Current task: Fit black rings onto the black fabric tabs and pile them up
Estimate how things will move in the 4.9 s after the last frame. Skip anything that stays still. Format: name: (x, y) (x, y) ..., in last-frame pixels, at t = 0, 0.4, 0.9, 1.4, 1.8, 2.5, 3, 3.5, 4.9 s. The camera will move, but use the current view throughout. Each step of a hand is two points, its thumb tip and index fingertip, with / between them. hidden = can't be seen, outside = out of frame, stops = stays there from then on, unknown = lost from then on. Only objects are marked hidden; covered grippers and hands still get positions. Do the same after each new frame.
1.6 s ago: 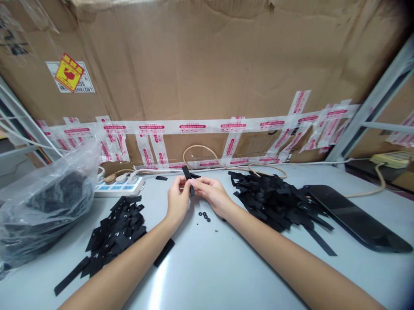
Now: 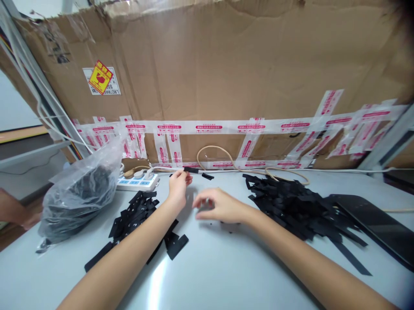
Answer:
black fabric tab: (188, 171) (186, 171) (187, 172) (173, 159) (167, 155) (205, 182) (206, 184) stops
flat black fabric strip: (178, 247) (177, 245) (201, 201) (194, 235) stops
left hand: (190, 170)/(189, 174) (187, 169)/(185, 173) (188, 170)/(186, 174) (172, 159)/(171, 162) (173, 157)/(171, 161) (207, 185)/(205, 188) (210, 186)/(205, 190) (211, 186)/(206, 191) (214, 186)/(206, 191)
right hand: (197, 217)/(193, 210) (185, 241)/(181, 245) (206, 202)/(205, 206) (204, 198)/(198, 201) (217, 190)/(211, 189) (216, 214)/(214, 216) (211, 216)/(211, 218) (212, 214)/(213, 218) (215, 211)/(213, 214)

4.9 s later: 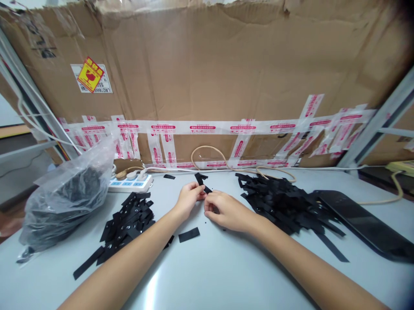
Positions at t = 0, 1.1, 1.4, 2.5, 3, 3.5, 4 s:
black fabric tab: (203, 185) (207, 187) (208, 187) (232, 180) (245, 182) (243, 174) (241, 168)
left hand: (208, 185)/(201, 191) (211, 188)/(208, 194) (213, 189)/(210, 194) stops
right hand: (209, 210)/(207, 213) (211, 189)/(211, 191) (212, 189)/(212, 190) (238, 178)/(237, 178) (247, 185)/(239, 183) (248, 171)/(245, 172) (242, 168)/(241, 171)

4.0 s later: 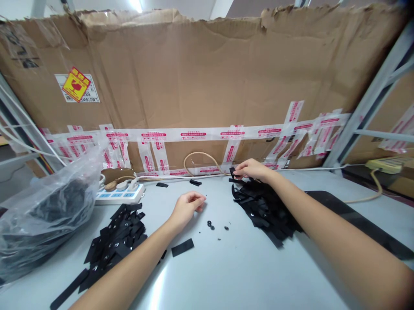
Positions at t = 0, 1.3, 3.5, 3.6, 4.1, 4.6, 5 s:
black fabric tab: hidden hidden hidden (145, 202) (159, 199) hidden hidden
right hand: (234, 174)/(234, 177) (240, 175)/(238, 177) (232, 198)/(230, 202) (233, 198)/(230, 202) (233, 198)/(231, 202) (233, 197)/(230, 202) (212, 199)/(207, 195)

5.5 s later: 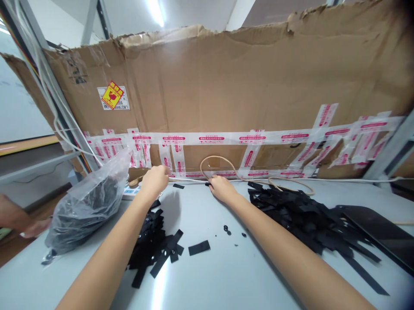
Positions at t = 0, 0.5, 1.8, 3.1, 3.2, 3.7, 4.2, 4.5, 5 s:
black fabric tab: hidden hidden (216, 196) (213, 196) (213, 196) (215, 198) (228, 207) (228, 205) (224, 201)
left hand: (163, 177)/(169, 176) (182, 194)/(186, 192) (217, 198)/(218, 201) (213, 196)/(214, 198) (213, 196)/(215, 198) (217, 198)/(217, 200) (230, 206)/(229, 209) (230, 205)/(229, 208) (225, 200)/(224, 206)
right hand: (212, 185)/(210, 187) (220, 187)/(214, 186) (227, 201)/(222, 195) (234, 234)/(233, 236) (234, 234)/(232, 235) (236, 221)/(235, 227) (238, 196)/(240, 195) (230, 202)/(230, 202) (228, 200)/(226, 201)

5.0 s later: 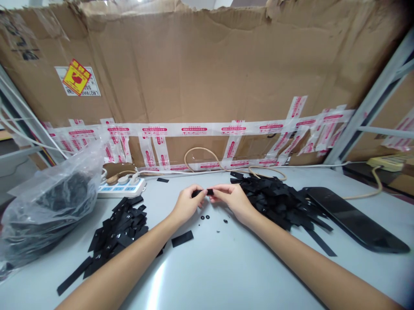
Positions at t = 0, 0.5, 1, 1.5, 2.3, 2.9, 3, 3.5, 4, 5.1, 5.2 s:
black fabric tab: (206, 192) (194, 185) (198, 187) (203, 191) (206, 191) (202, 187) (199, 185) (202, 189) (206, 194) stops
small black ring: (208, 217) (208, 217) (208, 217) (208, 217) (208, 217) (208, 217) (208, 217) (208, 215) (207, 192) stops
left hand: (208, 191)/(207, 197) (196, 185)/(196, 186) (199, 186)/(201, 186) (207, 192)/(206, 192) (208, 192)/(208, 194) (203, 187)/(201, 192) (200, 186)/(198, 190) (202, 189)/(201, 194) (208, 193)/(206, 199) (209, 192)/(208, 196) (208, 191)/(207, 195)
right hand: (210, 191)/(209, 192) (215, 189)/(212, 190) (213, 194)/(209, 196) (208, 191)/(210, 188) (208, 191)/(209, 188) (210, 192)/(209, 189) (211, 203)/(209, 203) (210, 211)/(209, 213) (204, 192)/(208, 193) stops

